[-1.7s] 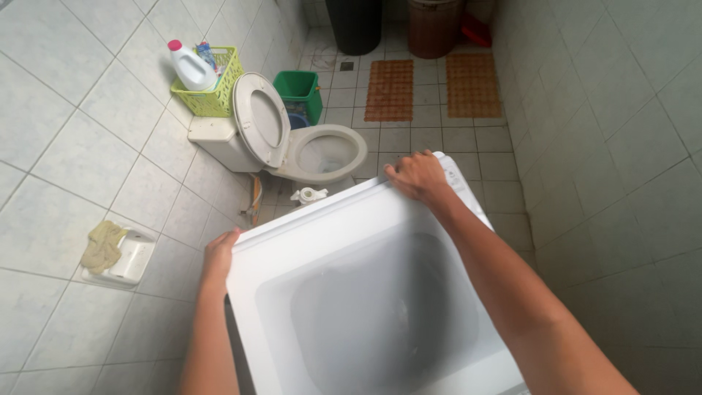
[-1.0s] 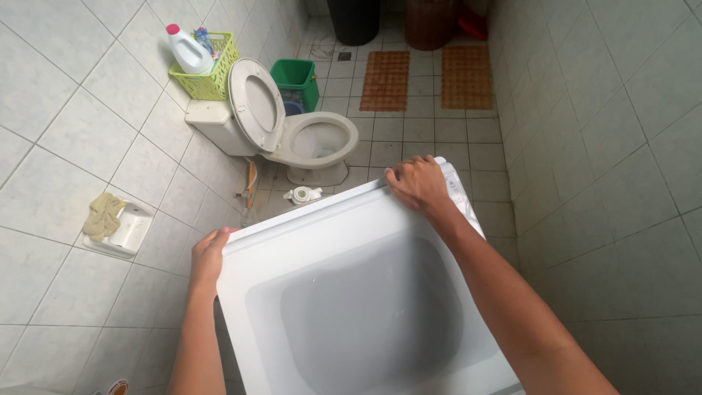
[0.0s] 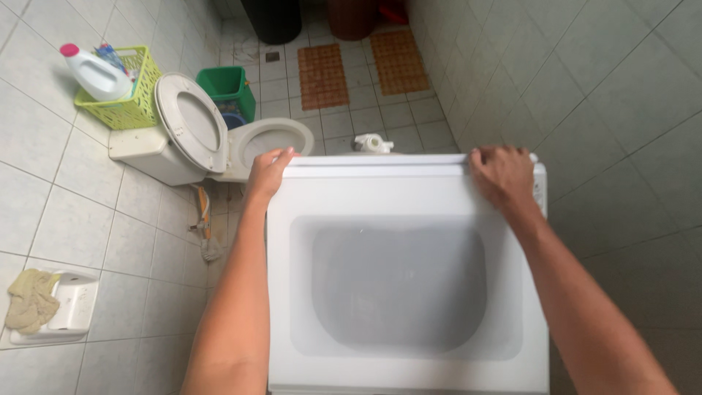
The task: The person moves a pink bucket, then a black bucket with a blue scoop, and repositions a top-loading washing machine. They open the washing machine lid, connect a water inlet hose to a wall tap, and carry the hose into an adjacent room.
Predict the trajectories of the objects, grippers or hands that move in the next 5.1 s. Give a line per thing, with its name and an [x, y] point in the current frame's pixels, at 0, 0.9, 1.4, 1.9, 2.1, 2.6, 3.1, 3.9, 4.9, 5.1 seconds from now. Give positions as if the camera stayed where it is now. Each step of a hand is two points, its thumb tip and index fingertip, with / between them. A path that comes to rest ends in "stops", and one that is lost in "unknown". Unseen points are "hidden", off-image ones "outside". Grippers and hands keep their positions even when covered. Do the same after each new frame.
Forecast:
white top-loading washing machine: [404, 276] [400, 253] [402, 197] [400, 166] [399, 165] [394, 175] [392, 180] [401, 157] [414, 134] [416, 135]
left hand: [292, 149]/[299, 158] [298, 123]/[304, 136] [292, 92]/[298, 96] [297, 75]/[305, 83] [299, 77]/[305, 84] [301, 77]/[307, 83] [303, 83]/[311, 85] [311, 59]/[320, 66] [315, 54]/[321, 60] [316, 53]/[322, 58]
right hand: [476, 153]/[476, 160] [475, 132]/[476, 139] [455, 96]/[458, 101] [447, 76]/[449, 84] [443, 78]/[447, 91] [451, 80]/[459, 85] [447, 82]/[453, 88] [451, 67]/[457, 71] [454, 47]/[457, 50] [455, 49]/[459, 51]

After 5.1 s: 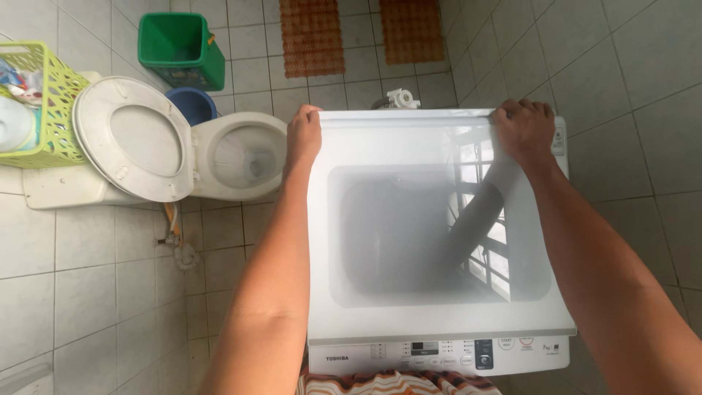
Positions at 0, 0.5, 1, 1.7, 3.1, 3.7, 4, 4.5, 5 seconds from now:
white top-loading washing machine: [437, 239] [435, 231] [436, 196] [450, 152] [460, 76] [447, 49] [453, 42] [483, 32] [398, 49]
left hand: [312, 110]/[320, 111] [315, 96]/[324, 96] [336, 37]/[343, 40] outside outside outside outside outside outside
right hand: [504, 115]/[507, 112] [502, 102]/[509, 99] [517, 49]/[521, 51] outside outside outside outside outside outside

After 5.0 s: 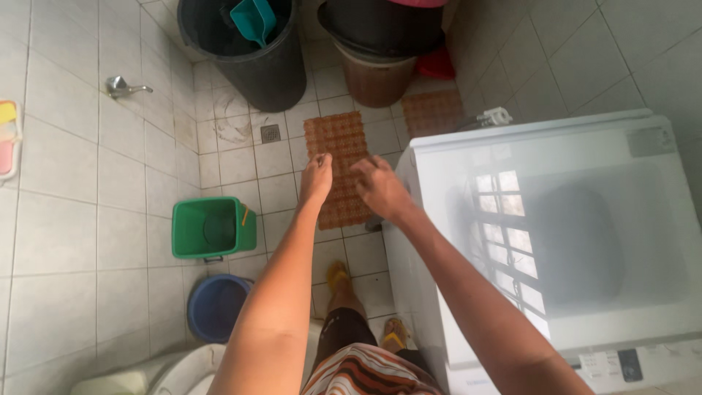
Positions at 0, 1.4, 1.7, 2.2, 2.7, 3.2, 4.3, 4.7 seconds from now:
orange bath mat: [433, 112] [433, 112] [433, 112] [433, 112] [436, 138] [350, 139] [284, 140] [284, 140]
left hand: [327, 155]/[324, 156] [393, 106]/[393, 107] [392, 128]/[389, 129] [405, 142]/[401, 147] [427, 123]/[425, 128] [332, 124]/[330, 135] [323, 94]/[328, 106] [387, 77]/[394, 92]
right hand: [358, 186]/[353, 170] [403, 135]/[409, 139] [411, 155]/[411, 156] [416, 170]/[413, 171] [432, 160]/[432, 159] [367, 146]/[364, 147] [345, 93]/[344, 96] [417, 53]/[423, 67]

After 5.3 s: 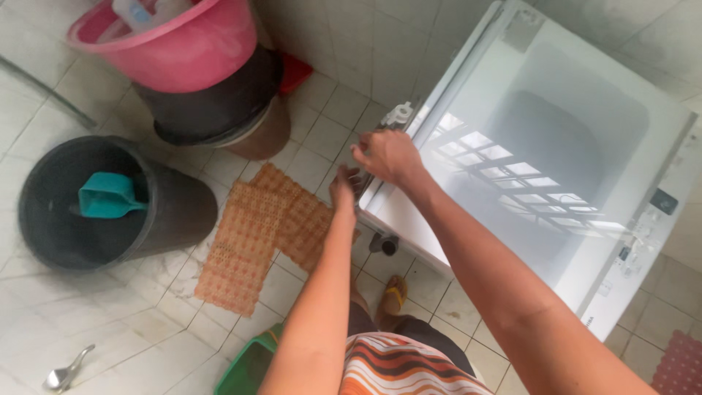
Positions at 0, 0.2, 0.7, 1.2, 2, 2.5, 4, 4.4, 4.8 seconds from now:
white top-loading washing machine: [526, 181] [530, 177] [530, 170] [488, 174] [483, 173] [478, 167] [424, 139] [431, 141] [425, 162]
left hand: [340, 164]/[358, 171] [346, 154]/[360, 162] [359, 134]/[369, 137] [398, 135]/[387, 144] [396, 142]/[384, 155] [397, 141]/[387, 151] [298, 88]/[297, 97] [302, 92]/[299, 98] [302, 95]/[300, 102]
right hand: [355, 147]/[365, 152] [351, 150]/[366, 152] [370, 142]/[368, 136] [432, 118]/[432, 100] [426, 88]/[438, 83] [441, 84]/[449, 79] [340, 29]/[354, 36] [351, 35]/[366, 40] [342, 36]/[369, 41]

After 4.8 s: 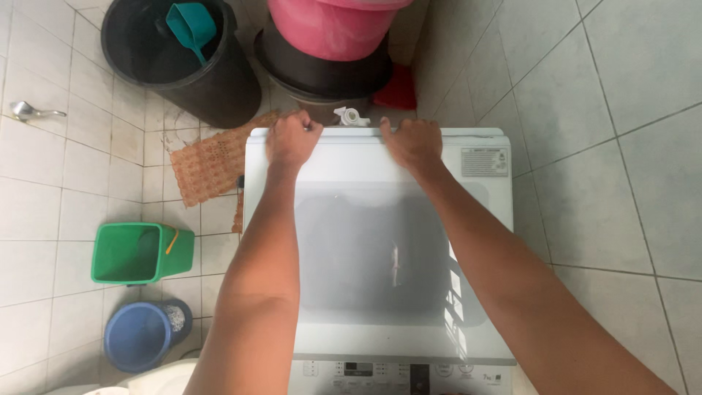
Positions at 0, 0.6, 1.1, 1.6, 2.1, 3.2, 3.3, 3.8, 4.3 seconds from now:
white top-loading washing machine: [378, 258] [387, 235] [402, 230] [407, 239] [390, 224] [379, 271] [378, 262] [368, 249] [360, 236]
left hand: [314, 125]/[309, 128] [311, 117]/[306, 121] [315, 114]/[312, 110] [315, 127]/[316, 122] [342, 339]/[343, 312] [308, 296]/[285, 290] [296, 281]/[265, 261] [277, 167]/[215, 108] [281, 173]/[250, 125]
right hand: [385, 120]/[406, 143] [381, 102]/[399, 122] [390, 105]/[394, 114] [357, 182]/[357, 166] [375, 356]/[369, 313] unknown

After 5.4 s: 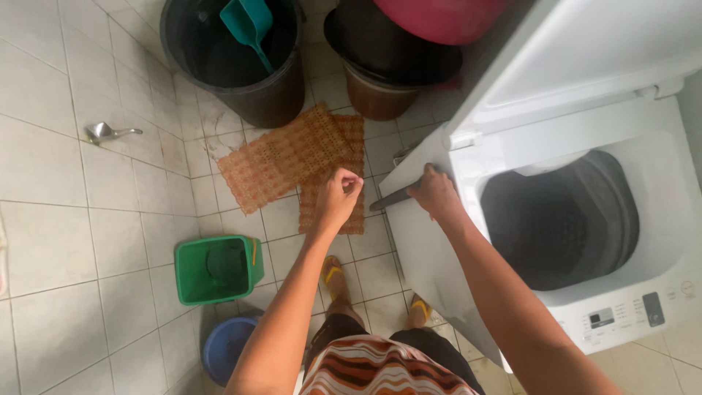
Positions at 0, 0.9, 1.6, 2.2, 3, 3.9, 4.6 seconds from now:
dark drain hose: [395, 199] [335, 230] stops
water inlet hose with white connectors: hidden hidden hidden [449, 150] [441, 103] [160, 105] [201, 165]
left hand: [363, 178]/[356, 180] [326, 237]/[321, 235] [390, 144]/[383, 142] [445, 106]/[446, 104] [456, 82]/[451, 78] [135, 83]/[119, 76] [180, 161]/[188, 154]
right hand: [411, 186]/[426, 173] [340, 308]/[338, 301] [391, 198]/[387, 189] [436, 120]/[444, 126] [433, 100]/[451, 90] [141, 76]/[149, 103] [184, 147]/[188, 157]

